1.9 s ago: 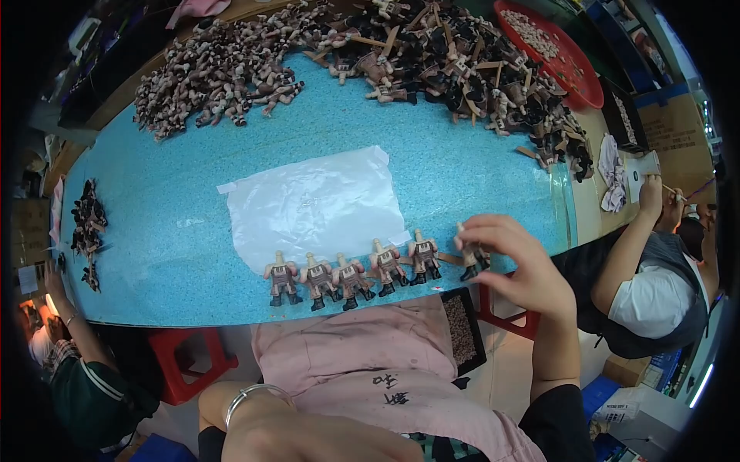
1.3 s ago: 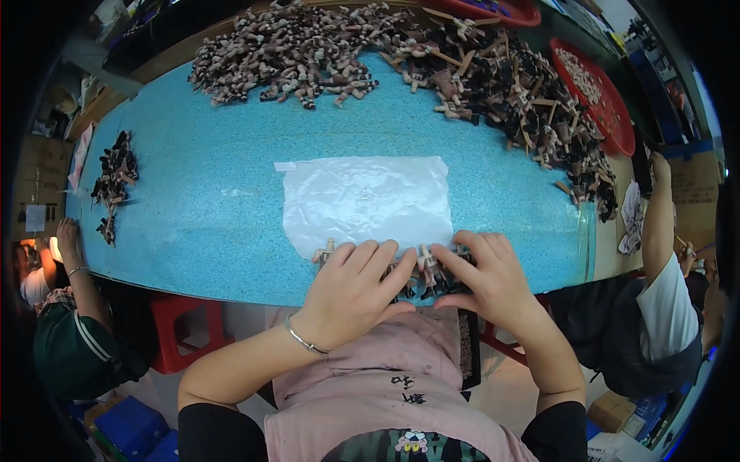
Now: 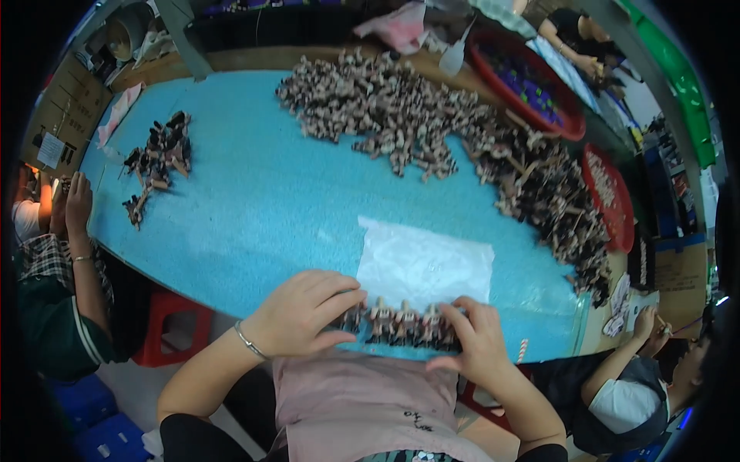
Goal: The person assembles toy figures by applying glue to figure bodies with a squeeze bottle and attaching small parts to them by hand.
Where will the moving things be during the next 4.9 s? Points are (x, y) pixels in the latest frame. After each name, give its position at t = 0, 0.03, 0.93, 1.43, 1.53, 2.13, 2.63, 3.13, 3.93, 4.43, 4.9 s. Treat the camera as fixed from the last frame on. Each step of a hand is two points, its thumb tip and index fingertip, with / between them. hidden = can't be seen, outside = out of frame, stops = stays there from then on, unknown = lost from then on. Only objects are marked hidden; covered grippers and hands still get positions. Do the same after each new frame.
white glue squeeze bottle: (452, 59) (452, 59) (469, 65) (500, 289) (492, 307) (437, 341) (433, 337) (435, 339) (471, 350) (467, 351) (484, 354)
left hand: (349, 334)/(363, 294) (351, 324)/(363, 285) (375, 196)/(374, 205) (288, 118)/(332, 123) (292, 123)/(334, 128) (301, 120)/(342, 137) (305, 121)/(343, 138) (302, 122)/(340, 137) (284, 122)/(322, 127) unknown
right hand: (427, 363)/(445, 308) (433, 358)/(451, 304) (454, 64)/(464, 61) (502, 290)/(503, 274) (492, 307)/(496, 291) (430, 340)/(440, 331) (419, 339)/(431, 328) (420, 342)/(432, 330) (458, 351)/(469, 342) (449, 355)/(460, 345) (469, 357)/(478, 349)

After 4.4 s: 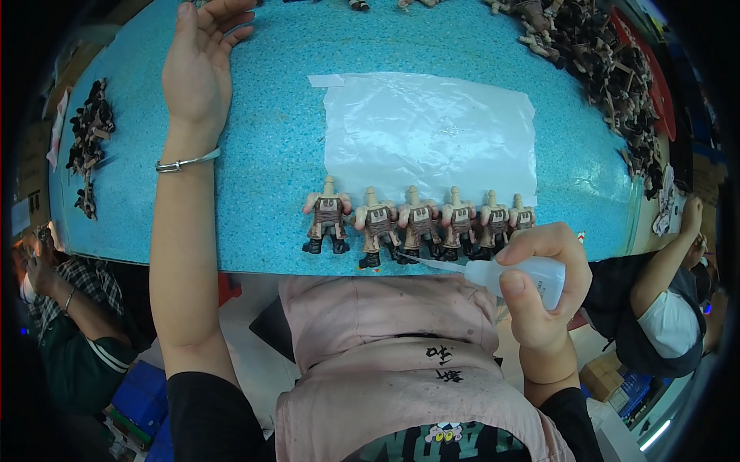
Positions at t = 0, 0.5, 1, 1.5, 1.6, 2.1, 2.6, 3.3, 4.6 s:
white glue squeeze bottle: (524, 280) (548, 284) (553, 279) (549, 281) (551, 283) (577, 289) (568, 286) (592, 290) (607, 292)
right hand: (491, 276)/(506, 259) (522, 280)/(534, 264) (532, 271)/(544, 258) (526, 275)/(538, 260) (528, 276)/(538, 260) (565, 281)/(570, 268) (551, 279)/(561, 267) (581, 279)/(587, 269) (603, 280)/(606, 272)

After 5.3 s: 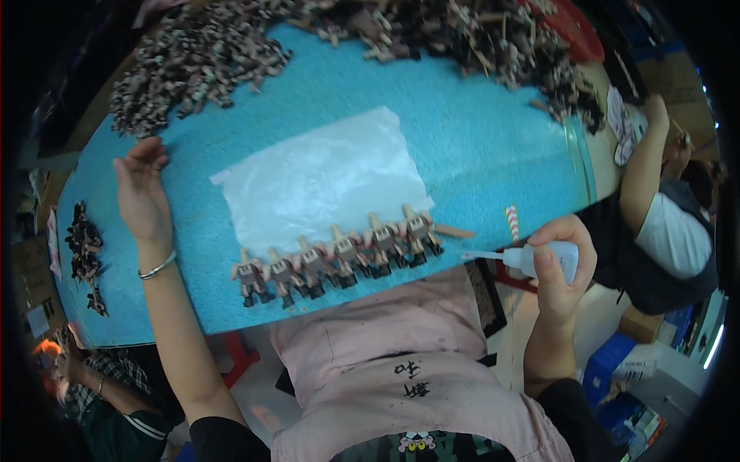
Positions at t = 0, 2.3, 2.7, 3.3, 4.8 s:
headless toy figure with brown apron: (250, 277) (250, 277) (250, 277) (250, 277) (263, 284)
white glue squeeze bottle: (546, 260) outside outside outside hidden
small beige toy arm piece: hidden hidden hidden (302, 81) (431, 215)
left hand: (117, 160)/(150, 140) (156, 146)/(188, 142) (157, 144)/(190, 140) (164, 139)/(193, 140) (277, 315)/(254, 261)

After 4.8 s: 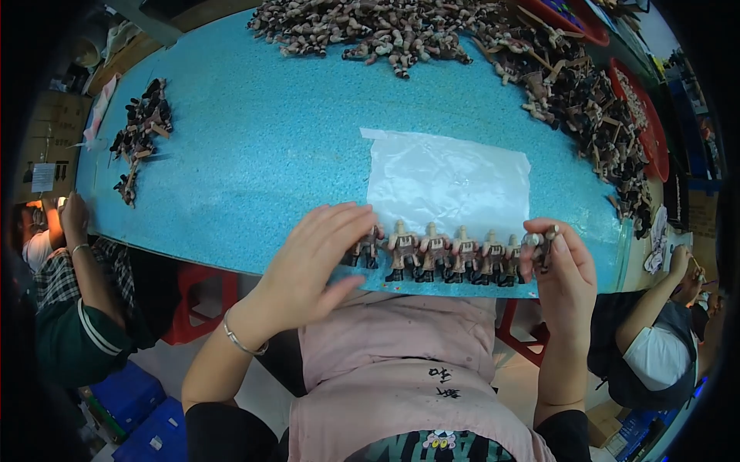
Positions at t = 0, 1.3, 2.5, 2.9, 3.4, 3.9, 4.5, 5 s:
headless toy figure with brown apron: (365, 245) (403, 316) (407, 329) (408, 348) (414, 334) (423, 333) (410, 308) (311, 251)
small beige toy arm piece: (540, 244) (411, 332) (428, 319) (405, 338) (408, 334) (418, 348) (406, 325) (321, 264)
left hand: (356, 281)/(373, 219) (403, 345)/(413, 292) (392, 339)/(389, 314) (407, 342)/(409, 328) (418, 352)/(412, 310) (423, 372)/(433, 330) (414, 352)/(417, 317) (328, 287)/(321, 252)
right hand: (552, 237)/(528, 222) (420, 340)/(416, 317) (441, 344)/(439, 316) (428, 350)/(422, 354) (417, 357)/(423, 334) (426, 352)/(429, 314) (442, 318)/(436, 286) (460, 62)/(461, 40)

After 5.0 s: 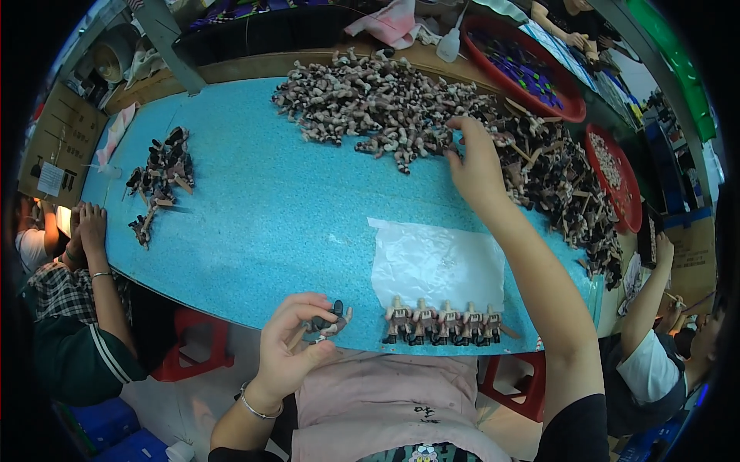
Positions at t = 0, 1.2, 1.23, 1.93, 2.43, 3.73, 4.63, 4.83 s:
headless toy figure with brown apron: (324, 320) (179, 215) stops
headless toy figure with brown apron: (398, 320) (397, 324) (399, 324) (357, 316) (401, 365) (402, 369) (406, 390) (407, 386)
small beige toy arm piece: (454, 141) (464, 256) (465, 257) (485, 274) (408, 380) (403, 378) stops
left hand: (338, 350)/(331, 320) (378, 341)/(386, 297) (387, 346)/(397, 301) (351, 342)/(353, 303) (400, 392)/(403, 346) (394, 375)/(398, 362) (403, 390)/(408, 380) (409, 392)/(411, 376)
right hand: (450, 153)/(452, 133) (459, 262)/(457, 248) (458, 263)/(456, 252) (491, 266)/(474, 260) (414, 389)/(407, 370) (410, 387)/(406, 368) (420, 394)/(419, 395) (414, 398)/(418, 390)

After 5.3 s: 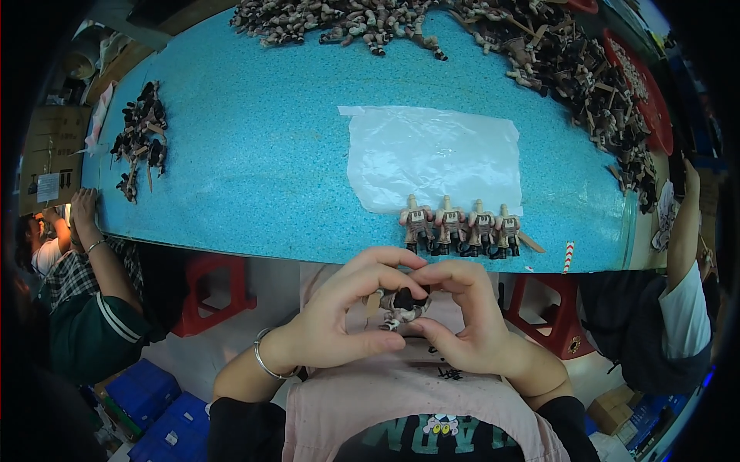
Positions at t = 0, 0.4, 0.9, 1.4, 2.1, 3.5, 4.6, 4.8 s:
headless toy figure with brown apron: (404, 304) (399, 303) (367, 282) (324, 260) (303, 234) (169, 121) stops
headless toy figure with brown apron: (416, 223) (416, 223) (416, 223) (416, 223) (416, 223) (359, 215) (394, 278) (392, 274)
small beige toy arm piece: (395, 320) (399, 318) (381, 291) (335, 275) (316, 253) hidden hidden hidden
small beige toy arm piece: (430, 45) (430, 45) (430, 45) (434, 50) (478, 102) (496, 218) (397, 293) (394, 294)
left hand: (402, 343)/(413, 293) (414, 339)/(413, 296) (392, 312)/(387, 279) (349, 289)/(346, 260) (335, 270)/(322, 232) (351, 252)/(354, 200) (380, 302)/(390, 267) (380, 288)/(391, 267)
right hand: (415, 323)/(419, 283) (413, 316)/(402, 275) (445, 227)/(432, 193) (429, 42)/(435, 38) (480, 112)/(478, 99) (513, 207)/(483, 203) (409, 303)/(404, 280) (405, 304)/(402, 281)

